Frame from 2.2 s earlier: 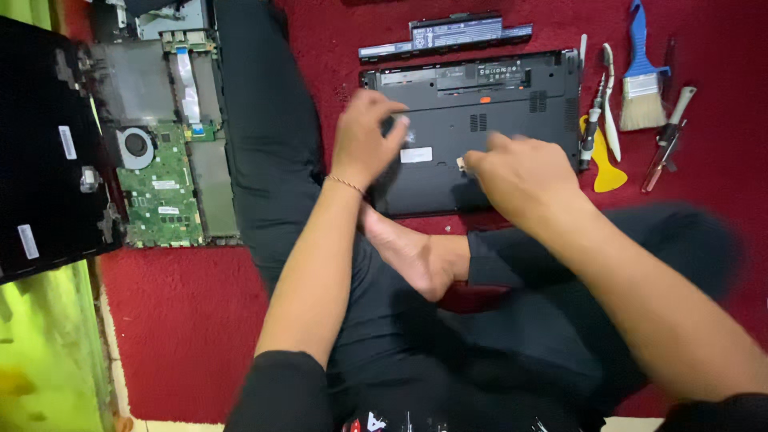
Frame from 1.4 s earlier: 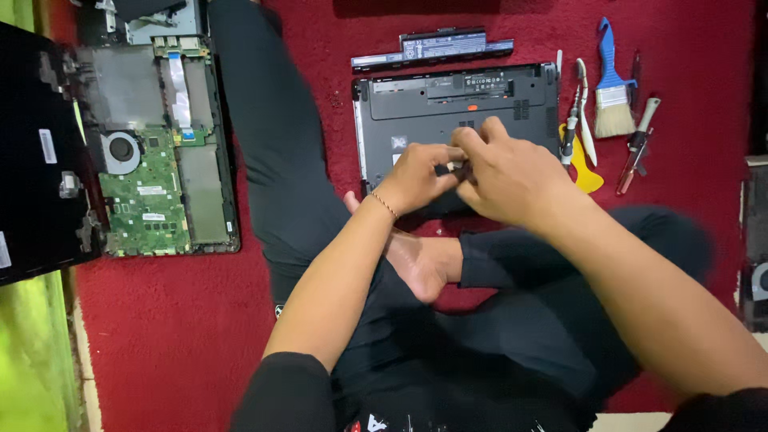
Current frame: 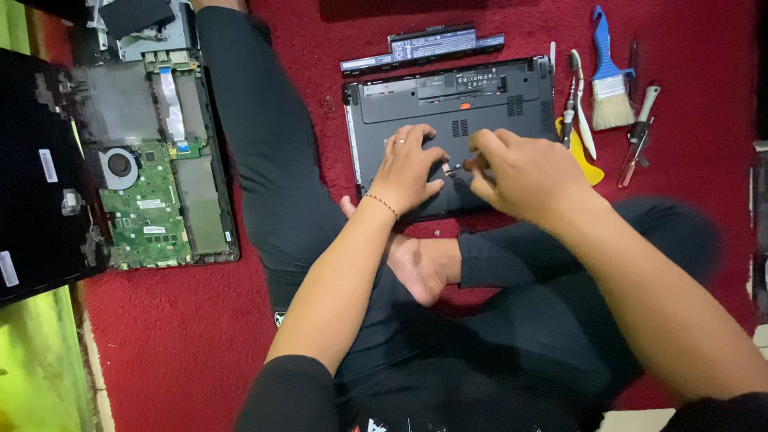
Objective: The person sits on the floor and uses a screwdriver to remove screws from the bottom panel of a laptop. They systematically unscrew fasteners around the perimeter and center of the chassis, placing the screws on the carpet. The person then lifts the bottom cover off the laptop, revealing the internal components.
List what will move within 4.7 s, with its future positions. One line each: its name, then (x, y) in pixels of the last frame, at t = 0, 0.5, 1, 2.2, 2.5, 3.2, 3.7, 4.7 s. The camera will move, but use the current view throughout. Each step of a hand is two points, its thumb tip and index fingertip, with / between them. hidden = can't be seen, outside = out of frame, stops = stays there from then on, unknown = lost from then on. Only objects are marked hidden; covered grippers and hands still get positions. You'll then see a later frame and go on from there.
orange-and-black handled screwdriver: (472, 166) (498, 159) (553, 163) (524, 164) (532, 164) stops
left hand: (439, 185)/(441, 161) (446, 174)/(443, 170) (451, 164)/(441, 167) (453, 171)/(440, 165) (446, 171)/(440, 166) (329, 99)/(330, 98) (313, 103)/(315, 101) (480, 190)/(489, 165)
right hand: (476, 168)/(485, 153) (502, 170)/(505, 150) (555, 171)/(565, 155) (528, 164)/(537, 161) (541, 162)/(557, 158) (531, 166)/(545, 144) (539, 163)/(557, 148) (539, 174)/(541, 146)

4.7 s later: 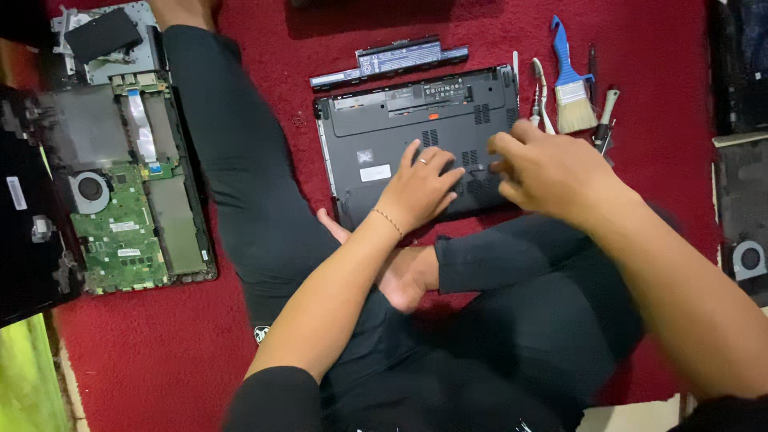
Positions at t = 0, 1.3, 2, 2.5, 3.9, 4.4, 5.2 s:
orange-and-black handled screwdriver: (498, 167) (576, 157) (556, 150) (551, 159) (548, 151) (554, 151) (565, 153)
left hand: (452, 197)/(459, 173) (445, 133)/(441, 135) (284, 122)/(273, 120) (293, 122)/(287, 126) (502, 206)/(509, 174) (512, 197)/(515, 167) (513, 198)/(519, 153)
right hand: (503, 180)/(503, 153) (582, 165)/(594, 154) (556, 152)/(570, 141) (544, 159)/(577, 147) (548, 168)/(557, 143) (545, 159)/(558, 150) (564, 156)/(579, 144)

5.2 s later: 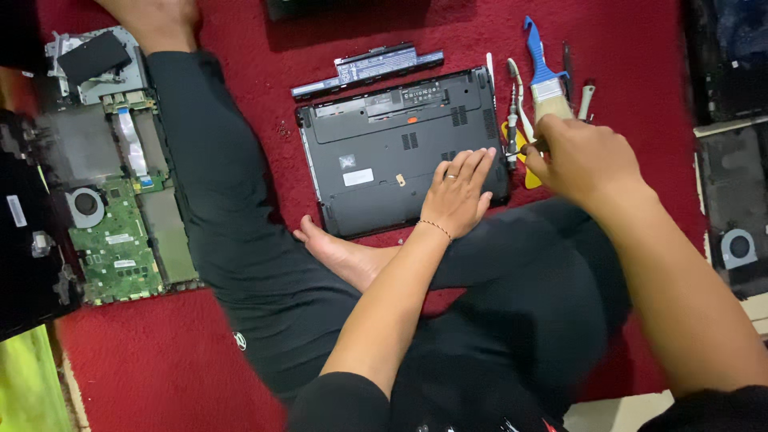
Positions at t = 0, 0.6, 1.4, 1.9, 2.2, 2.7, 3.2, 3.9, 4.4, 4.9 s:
orange-and-black handled screwdriver: (533, 149) (546, 171) (536, 198) (526, 200) (532, 197) stops
left hand: (490, 195)/(492, 151) (416, 160)/(420, 163) (288, 138)/(282, 147) (283, 140)/(280, 148) (292, 143)/(284, 145) (266, 136)/(272, 147) (260, 128)/(262, 124) (354, 239)/(346, 207) (347, 215)/(350, 197) (352, 217)/(354, 200)
right hand: (531, 152)/(546, 139) (543, 179)/(561, 172) (536, 207)/(545, 200) (524, 200)/(529, 193) (538, 195)/(549, 184) (533, 195)/(546, 178) (532, 197)/(538, 182) (528, 194)/(550, 190) (528, 198)/(536, 177) (529, 201)/(546, 191)

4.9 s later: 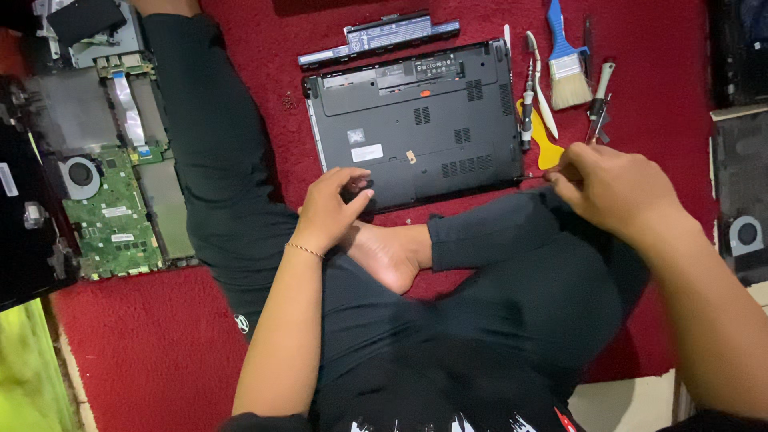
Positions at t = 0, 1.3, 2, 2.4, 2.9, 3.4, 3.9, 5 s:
orange-and-black handled screwdriver: (557, 174) (446, 199) (419, 200) (417, 205) (428, 204) (425, 203) (414, 205) (423, 201)
left hand: (367, 194)/(369, 177) (343, 167)/(340, 160) (278, 117)/(275, 117) (280, 112)/(289, 121) (280, 118)/(291, 123) (282, 116)/(295, 119) (376, 197)/(374, 179) (398, 229)/(398, 224)
right hand: (553, 180)/(571, 171) (447, 205)/(452, 195) (432, 218)/(428, 215) (428, 224)/(427, 225) (429, 207)/(454, 209) (445, 211)/(447, 213) (427, 208)/(424, 204) (436, 203)/(450, 200)

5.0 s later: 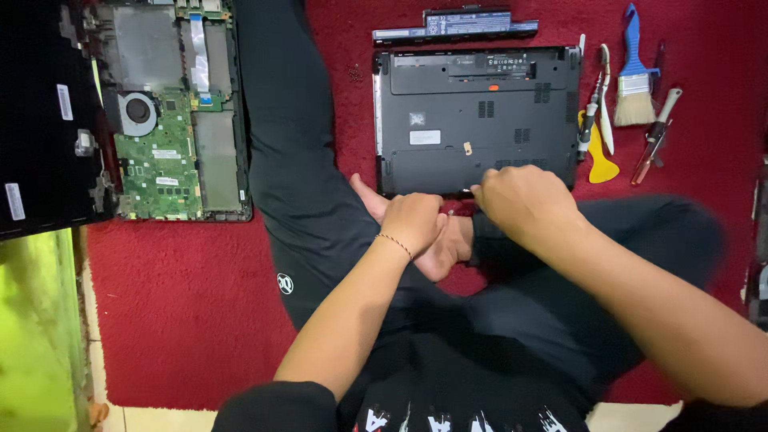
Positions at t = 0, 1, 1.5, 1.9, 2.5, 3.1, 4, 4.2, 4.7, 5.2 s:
orange-and-black handled screwdriver: (475, 191) (460, 198) (455, 194) (458, 197) (463, 191) (462, 193) (473, 188) (468, 188) (484, 184) (485, 184)
left hand: (442, 216)/(440, 212) (471, 203)/(470, 194) (464, 199)/(464, 199) (470, 200)/(472, 193) (478, 195)/(477, 189) (473, 192)/(475, 188) (438, 201)/(456, 161) (441, 201)/(457, 164) (447, 190)/(457, 160) (392, 185)/(394, 148)
right hand: (489, 194)/(502, 194) (475, 195)/(475, 186) (476, 195)/(470, 186) (476, 195)/(473, 179) (478, 187)/(495, 183) (470, 192)/(493, 194) (489, 190)/(500, 187) (481, 195)/(478, 194) (493, 185)/(493, 158) (491, 185)/(496, 174)

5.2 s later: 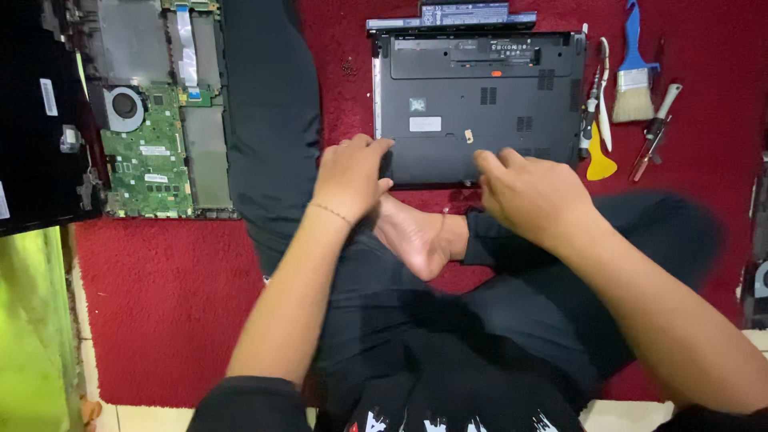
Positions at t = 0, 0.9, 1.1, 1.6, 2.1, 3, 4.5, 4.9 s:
orange-and-black handled screwdriver: (482, 184) (482, 181) (501, 180) (470, 169) (425, 182) (385, 183) (373, 182) (375, 188)
left hand: (388, 183)/(391, 146) (386, 172)/(390, 155) (404, 176)/(411, 162) (375, 136)/(375, 138) (335, 83)/(348, 80) (352, 73)/(352, 77) (366, 185)/(365, 185) (372, 187)/(373, 186)
right hand: (488, 185)/(494, 173) (491, 194)/(496, 187) (507, 190)/(516, 176) (479, 184)/(491, 171) (429, 190)/(437, 182) (384, 185)/(402, 182) (401, 185)/(395, 174) (395, 195)/(388, 172)

